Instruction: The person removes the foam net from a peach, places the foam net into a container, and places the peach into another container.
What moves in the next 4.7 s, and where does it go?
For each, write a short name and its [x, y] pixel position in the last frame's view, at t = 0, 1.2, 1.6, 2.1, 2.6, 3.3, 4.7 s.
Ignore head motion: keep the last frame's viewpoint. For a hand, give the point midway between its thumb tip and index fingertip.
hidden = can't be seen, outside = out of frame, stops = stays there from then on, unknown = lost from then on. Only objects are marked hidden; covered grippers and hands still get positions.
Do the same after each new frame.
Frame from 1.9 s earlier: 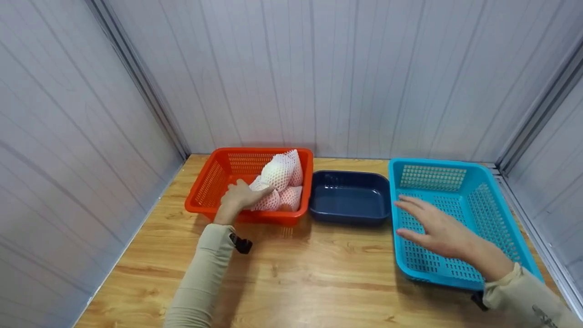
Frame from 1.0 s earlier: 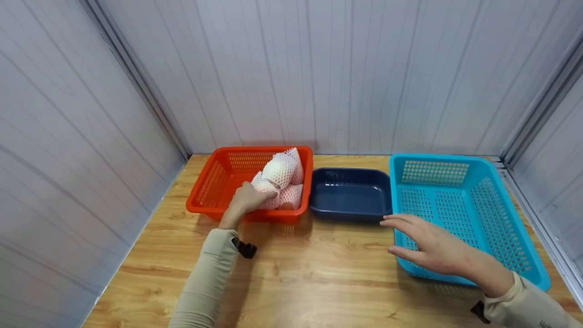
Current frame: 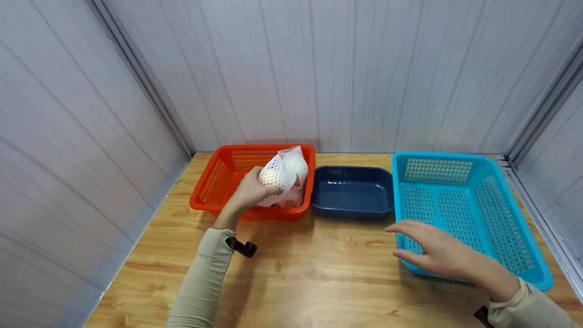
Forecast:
pink and yellow peach: [272, 179] [313, 220] [324, 230] [336, 235] [340, 240] [341, 239] [358, 238]
white foam net: [275, 179] [321, 220] [331, 231] [341, 236] [346, 241] [347, 240] [356, 238]
left hand: [273, 179] [313, 221] [322, 228] [330, 234] [339, 239] [341, 238] [322, 250]
right hand: [385, 239] [385, 248] [387, 250] [389, 254] [387, 255] [382, 253] [383, 270]

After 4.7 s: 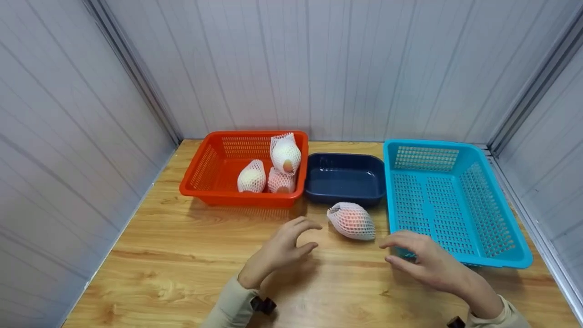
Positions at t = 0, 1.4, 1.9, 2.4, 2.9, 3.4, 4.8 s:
pink and yellow peach: [353, 221] [352, 221] [348, 220] [342, 221] [347, 228] [346, 230] [356, 234]
white foam net: [352, 221] [355, 223] [352, 222] [345, 223] [348, 229] [349, 232] [352, 235]
left hand: [317, 234] [353, 218] [347, 217] [336, 216] [339, 221] stops
right hand: [378, 252] [370, 270] [370, 265] [375, 250] [368, 237] [355, 235] [362, 240]

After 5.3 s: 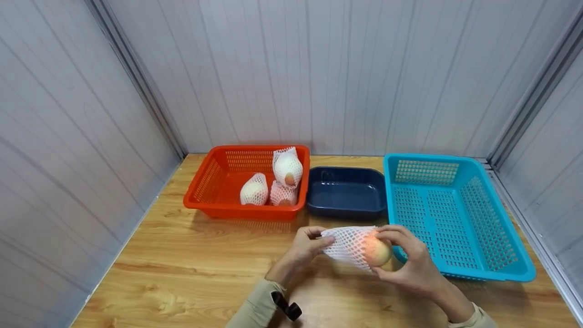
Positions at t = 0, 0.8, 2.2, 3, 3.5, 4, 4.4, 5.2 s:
pink and yellow peach: [375, 249] [399, 241] [417, 231] [417, 231] [417, 231] [417, 231] [417, 231] [416, 236]
white foam net: [352, 246] [343, 237] [346, 183] [345, 192] stops
left hand: [331, 236] [321, 229] [338, 190] [337, 196] [336, 201] [343, 206] stops
right hand: [371, 253] [400, 244] [415, 231] stops

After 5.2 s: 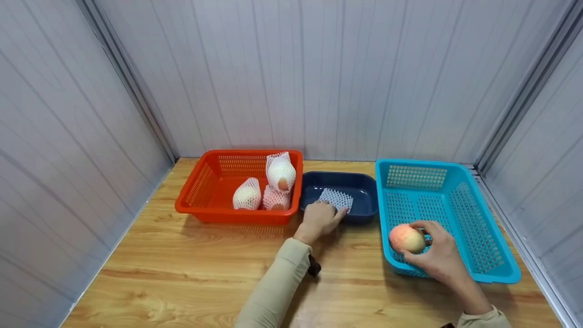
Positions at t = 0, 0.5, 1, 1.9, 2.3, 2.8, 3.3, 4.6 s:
left hand: [335, 212] [339, 209] [337, 223] [333, 241] [336, 250] [320, 261] [312, 259] [267, 178]
right hand: [403, 237] [402, 240] [401, 244] [401, 241] [405, 237] [405, 246] [382, 263] [287, 225]

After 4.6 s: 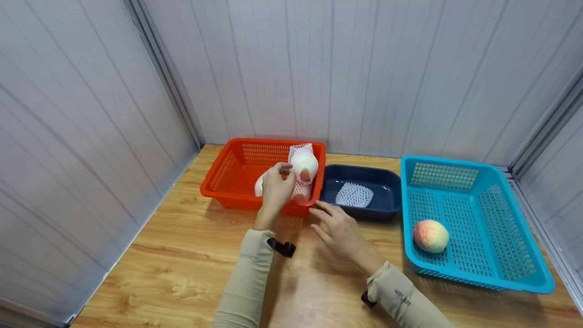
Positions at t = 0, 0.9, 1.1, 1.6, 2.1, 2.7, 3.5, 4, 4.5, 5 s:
pale peach in white foam net: [304, 165] [305, 162] [305, 161] [305, 160] [304, 160] [317, 152] [325, 172] [334, 182] [344, 198] [352, 220]
left hand: [290, 167] [298, 152] [299, 150] [301, 154] [298, 152] [312, 150] [318, 170] [329, 181] [339, 200] [347, 221]
right hand: [308, 215] [305, 204] [306, 204] [311, 204] [305, 203] [305, 206] [315, 214] [337, 229] [368, 236] [383, 230]

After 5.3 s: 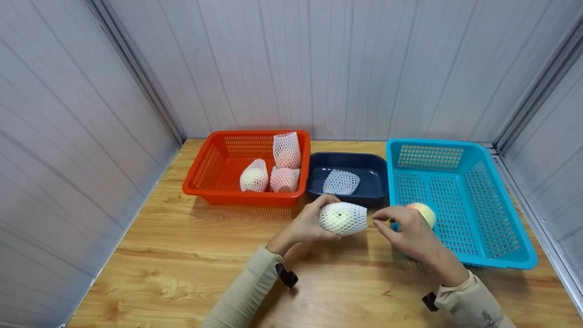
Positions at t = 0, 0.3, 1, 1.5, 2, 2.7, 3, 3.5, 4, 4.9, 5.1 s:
pale peach in white foam net: [342, 219] [342, 225] [343, 227] [345, 226] [345, 226] [345, 226] [345, 226] [348, 226] [343, 226] [332, 229] [336, 230]
left hand: [337, 219] [336, 225] [338, 226] [322, 217] [304, 224] [314, 218] [326, 218] [346, 222] [341, 223] [329, 223] [332, 225]
right hand: [370, 221] [371, 226] [373, 229] [373, 230] [374, 245] [366, 248] [363, 248] [360, 250] [358, 248] [362, 237] [363, 236]

